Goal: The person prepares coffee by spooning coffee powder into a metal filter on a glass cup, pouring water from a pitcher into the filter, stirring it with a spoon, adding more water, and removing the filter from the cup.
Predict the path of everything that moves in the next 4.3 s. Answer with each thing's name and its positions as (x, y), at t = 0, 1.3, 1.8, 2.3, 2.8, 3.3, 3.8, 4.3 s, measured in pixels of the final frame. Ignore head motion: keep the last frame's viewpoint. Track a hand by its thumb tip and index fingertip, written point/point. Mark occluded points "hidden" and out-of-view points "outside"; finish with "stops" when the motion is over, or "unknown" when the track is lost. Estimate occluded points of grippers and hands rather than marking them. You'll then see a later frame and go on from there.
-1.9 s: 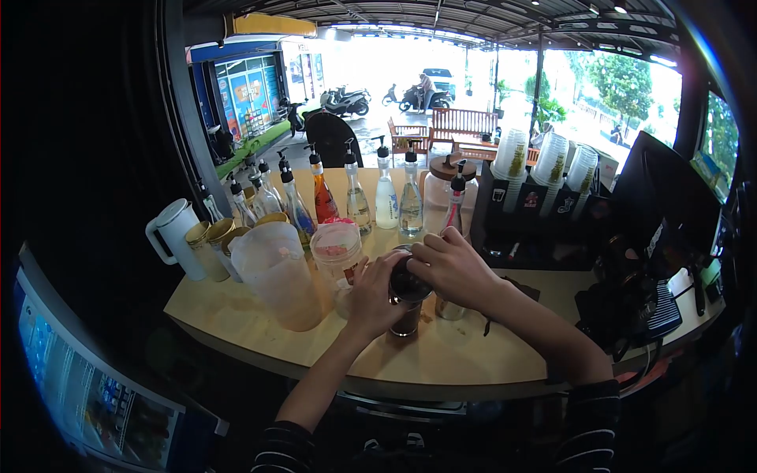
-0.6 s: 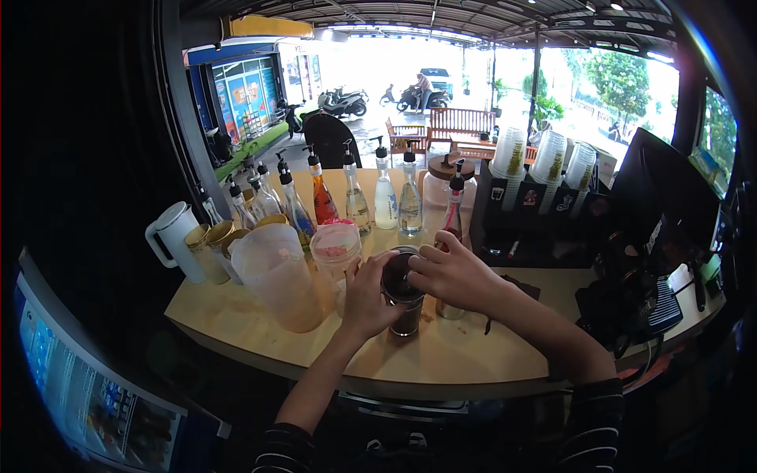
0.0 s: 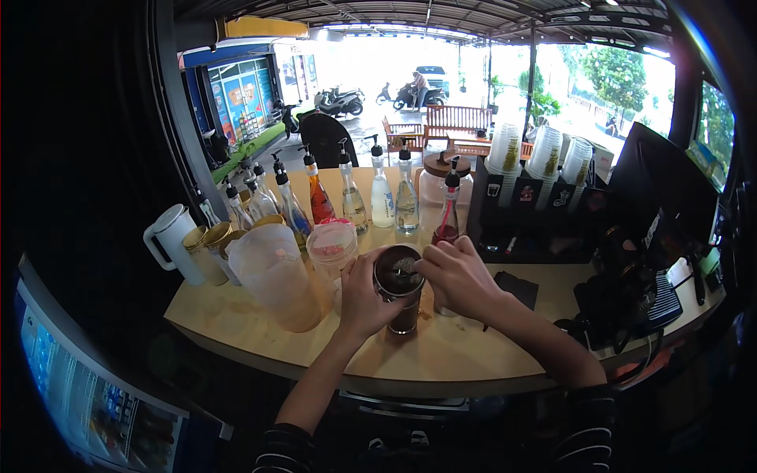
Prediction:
metal spoon: (410, 271) (445, 331) stops
small steel pitcher: (445, 306) (453, 293) (464, 270) (437, 239) (412, 232) (400, 232) (412, 230) (458, 252)
right hand: (430, 282)/(422, 272) (474, 287)/(475, 289) (485, 263)/(493, 262) (449, 236)/(463, 227) (420, 235)/(428, 220) (408, 236)/(416, 222) (421, 232)/(430, 218) (482, 226)/(492, 233)

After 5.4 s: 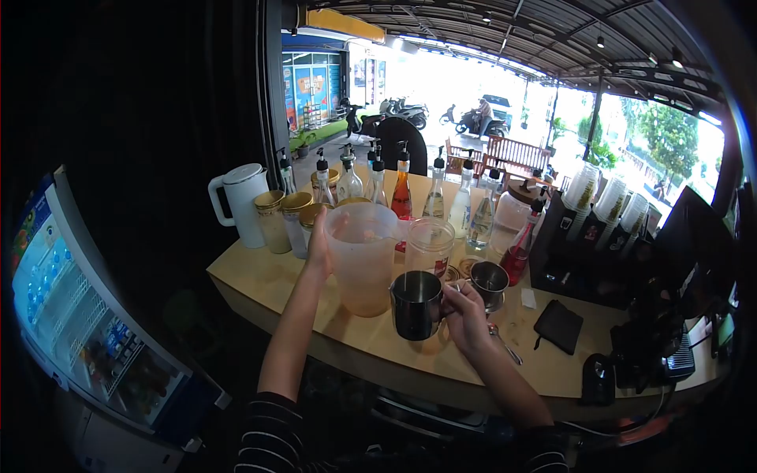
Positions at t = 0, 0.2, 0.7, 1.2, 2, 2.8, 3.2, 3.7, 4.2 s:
small steel pitcher: (416, 304) (413, 314) (401, 318) (388, 316) (390, 317) (395, 321) (404, 326) (472, 335) (543, 305)
large translucent plastic pitcher: (362, 257) (360, 259) (345, 268) (332, 265) (333, 259) (334, 258) (335, 261) (359, 257) (359, 252)
left hand: (323, 207)/(341, 210) (325, 209)/(337, 213) (319, 220)/(333, 220) (314, 232)/(325, 224) (315, 229)/(325, 220) (311, 228)/(321, 219) (304, 222)/(320, 221) (319, 214)/(332, 213) (406, 291)/(405, 285)
right hand: (447, 285)/(451, 289) (441, 298)/(447, 302) (425, 306)/(434, 310) (409, 302)/(419, 308) (411, 306)/(420, 313) (416, 312)/(424, 318) (429, 317)/(437, 325) (501, 328)/(510, 330) (569, 290)/(576, 291)

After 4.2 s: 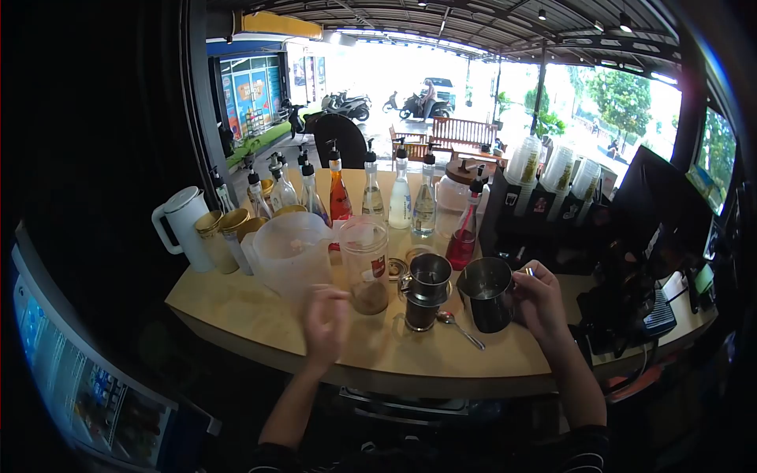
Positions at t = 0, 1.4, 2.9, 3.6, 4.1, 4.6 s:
metal coffee drip filter: (428, 278) (431, 267) (429, 263) stops
small steel pitcher: (488, 293) (475, 240) (478, 231) (479, 235) (484, 231) (476, 226)
left hand: (339, 300)/(338, 293) (409, 275)/(412, 283) (410, 271)/(411, 279) (419, 270)/(415, 268) (419, 268)/(414, 267) (413, 265)/(411, 269)
right hand: (515, 274)/(524, 275) (475, 221)/(489, 220) (478, 212)/(492, 208) (479, 217)/(494, 215) (484, 214)/(500, 213) (473, 205)/(488, 203)

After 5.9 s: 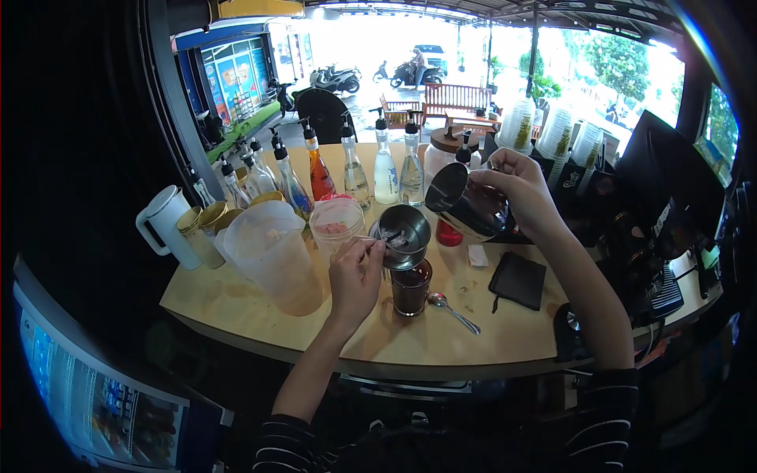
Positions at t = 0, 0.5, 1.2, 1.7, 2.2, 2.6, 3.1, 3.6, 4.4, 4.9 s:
metal coffee drip filter: (401, 236) (400, 230) (406, 237) (406, 236) (402, 236) (403, 234) (401, 232) (409, 239) (394, 202) (378, 238)
small steel pitcher: (467, 203) (487, 211) (472, 214) (469, 212) (484, 219) (490, 253) (474, 282) (465, 282) stops
left hand: (380, 243)/(381, 249) (377, 233)/(378, 240) (396, 259)/(390, 257) (392, 260)/(387, 257) (383, 246)/(378, 247) (378, 235)/(380, 245) (374, 232)/(378, 241) (384, 242)/(387, 249) (346, 254)/(334, 229) (351, 285)/(343, 268)
right hand: (472, 173)/(487, 174) (497, 184)/(511, 184) (469, 193)/(489, 191) (463, 193)/(482, 191) (495, 194)/(508, 195) (504, 236)/(514, 237) (494, 271)/(503, 276) (472, 267)/(482, 232) (386, 210)/(392, 169) (374, 248)/(373, 215)

